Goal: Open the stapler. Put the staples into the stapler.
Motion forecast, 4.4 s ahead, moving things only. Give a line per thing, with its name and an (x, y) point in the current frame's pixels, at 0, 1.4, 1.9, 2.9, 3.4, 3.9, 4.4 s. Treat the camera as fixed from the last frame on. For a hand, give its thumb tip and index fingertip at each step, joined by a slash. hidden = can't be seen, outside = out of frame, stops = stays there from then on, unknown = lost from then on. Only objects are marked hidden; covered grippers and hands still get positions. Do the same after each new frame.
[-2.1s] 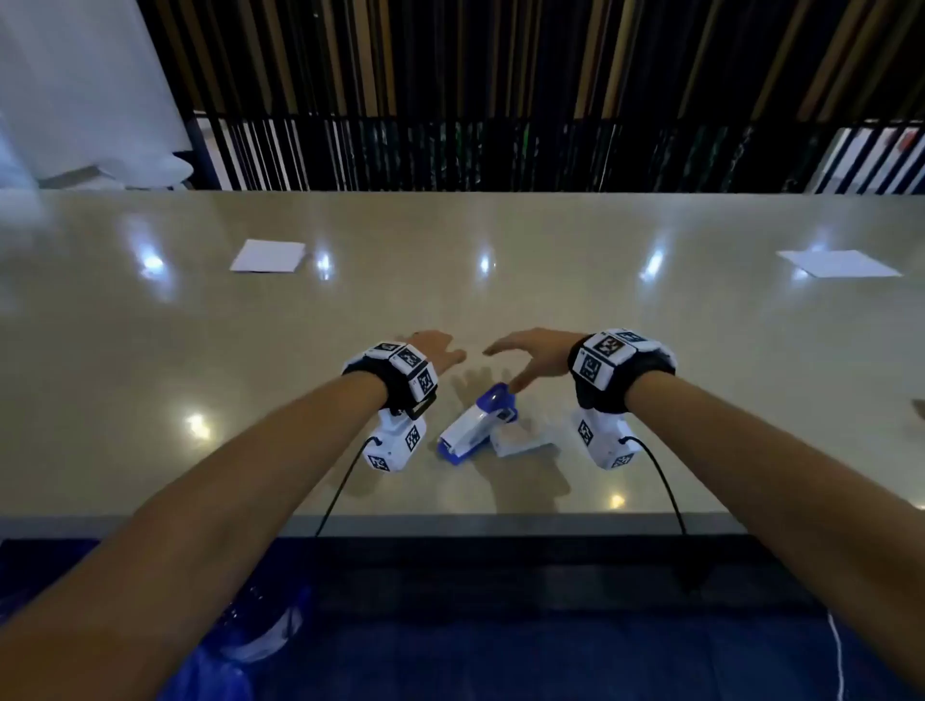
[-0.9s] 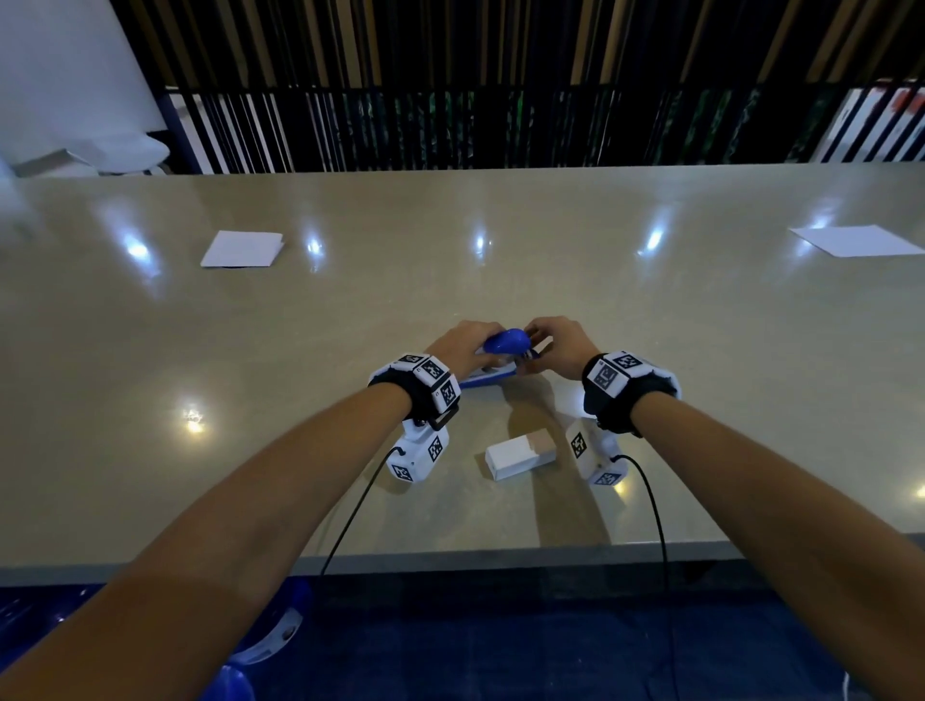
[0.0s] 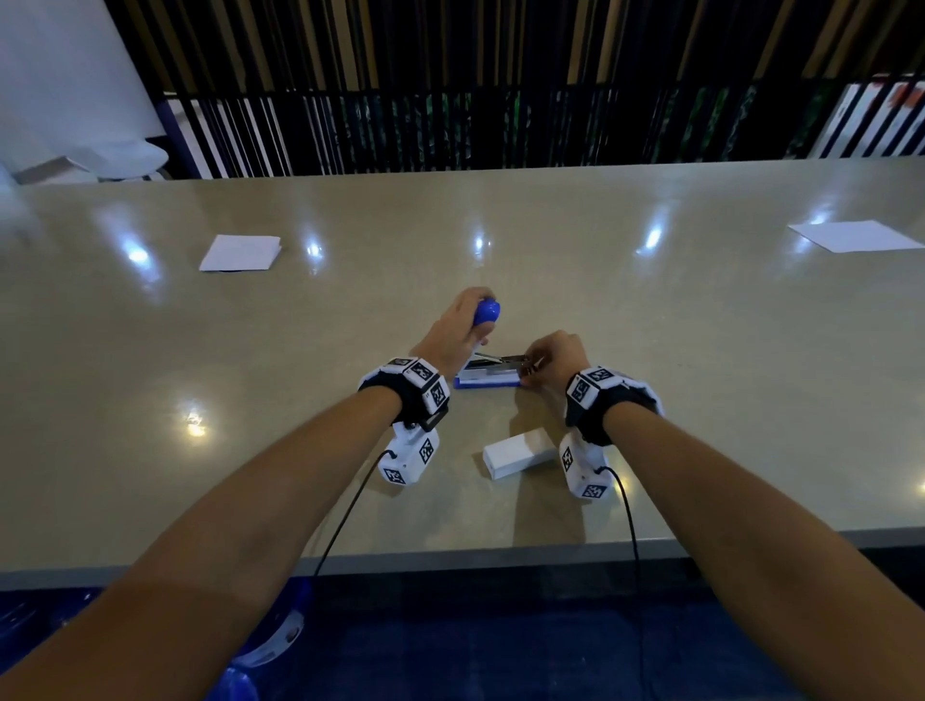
blue and white stapler: (487, 364) (455, 374) (439, 383) stops
small white staple box: (519, 454) (519, 454) (523, 428) (495, 380) (485, 373) (481, 378) (488, 384)
left hand: (492, 321)/(494, 302) (520, 387)/(502, 391) (543, 436)/(533, 415) (498, 388)/(489, 375) (493, 378)/(480, 374) (503, 387)/(488, 385) (508, 398)/(497, 384)
right hand: (520, 385)/(526, 371) (528, 387)/(526, 367) (539, 404)/(533, 399) (496, 391)/(503, 364) (476, 383)/(492, 370) (478, 389)/(488, 371) (480, 404)/(499, 379)

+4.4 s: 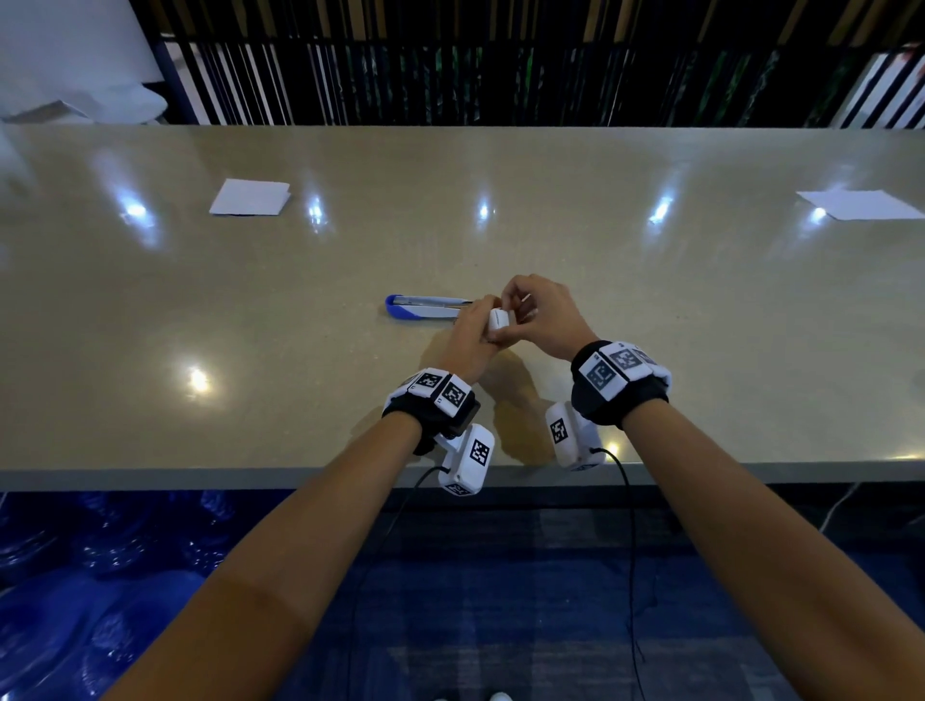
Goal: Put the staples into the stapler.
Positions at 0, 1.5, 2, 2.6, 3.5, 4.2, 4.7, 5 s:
small white staple box: (496, 319) (493, 311) (493, 312) (491, 306) (482, 304) stops
left hand: (514, 334)/(504, 321) (507, 314)/(500, 307) (508, 315)/(498, 305) (491, 298)/(490, 297) (486, 294)/(488, 289) (499, 309)/(496, 288) stops
right hand: (487, 337)/(507, 314) (504, 316)/(508, 297) (521, 304)/(512, 293) (516, 306)/(510, 299) (502, 297)/(498, 302) (493, 321)/(494, 298) (501, 302)/(494, 294) (495, 309)/(493, 297)

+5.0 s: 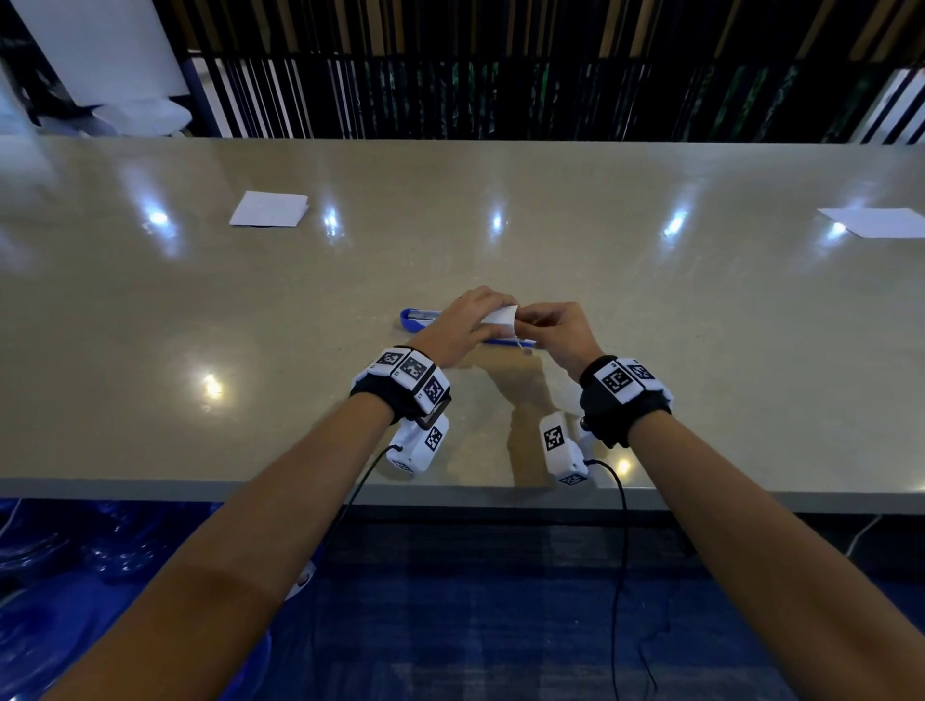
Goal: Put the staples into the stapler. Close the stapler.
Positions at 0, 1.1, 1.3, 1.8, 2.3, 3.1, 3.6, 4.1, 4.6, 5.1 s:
small white staple box: (499, 318) (499, 315) (493, 314) (488, 313) (483, 315) (512, 385) (505, 389) stops
strip of metal staples: hidden hidden hidden hidden (517, 304) (537, 310) (528, 302) (534, 318) stops
left hand: (510, 327)/(513, 305) (517, 331)/(514, 306) (517, 332)/(507, 309) (512, 329)/(503, 309) (508, 328)/(496, 307) (536, 406)/(532, 370) (519, 310)/(517, 289) (528, 315)/(524, 315) (524, 315)/(521, 317) (517, 318)/(520, 319)
right hand: (512, 326)/(510, 314) (514, 322)/(507, 321) (512, 316)/(506, 316) (510, 319)/(510, 306) (535, 302)/(532, 306) (552, 305)/(551, 295) (546, 304)/(547, 292) (546, 319)/(547, 317) (544, 322)/(544, 319) (544, 329)/(543, 318)

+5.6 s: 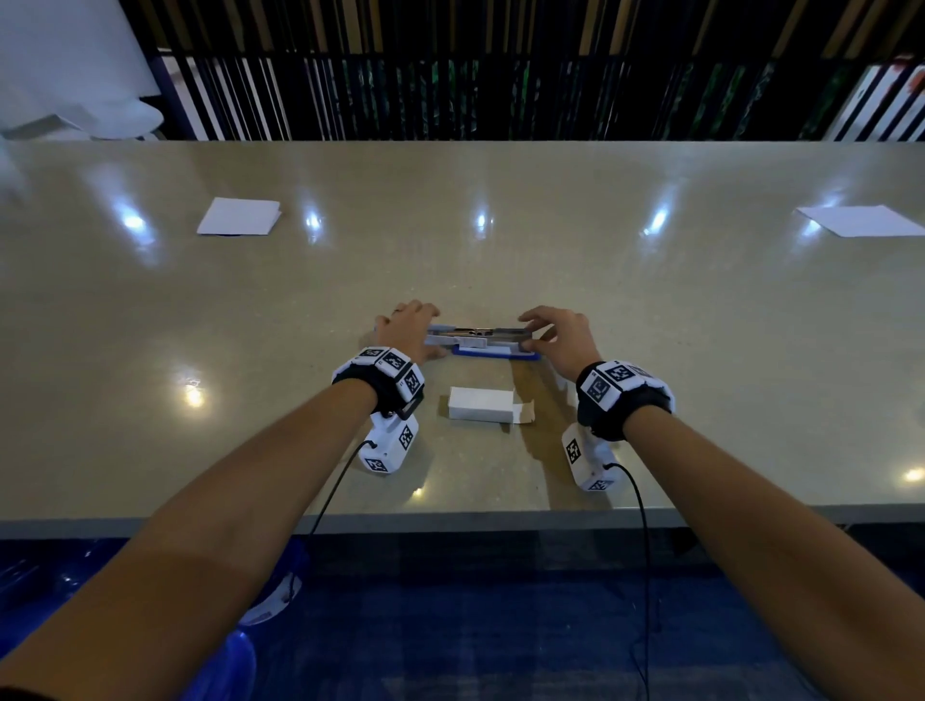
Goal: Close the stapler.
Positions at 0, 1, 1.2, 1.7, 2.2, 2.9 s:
blue and white stapler: (465, 340) (493, 334) (500, 340) (496, 339) (492, 339) (448, 343)
small white staple box: (483, 405) (483, 405) (483, 405) (483, 405) (483, 405) (515, 372)
left hand: (446, 346)/(436, 315) (498, 327)/(500, 299) (493, 338)/(502, 320) (490, 329)/(498, 318) (484, 336)/(493, 326) (455, 334)/(440, 308)
right hand: (525, 344)/(519, 325) (531, 345)/(531, 326) (547, 334)/(539, 315) (526, 328)/(516, 323) (521, 328)/(515, 324) (518, 390)/(524, 364)

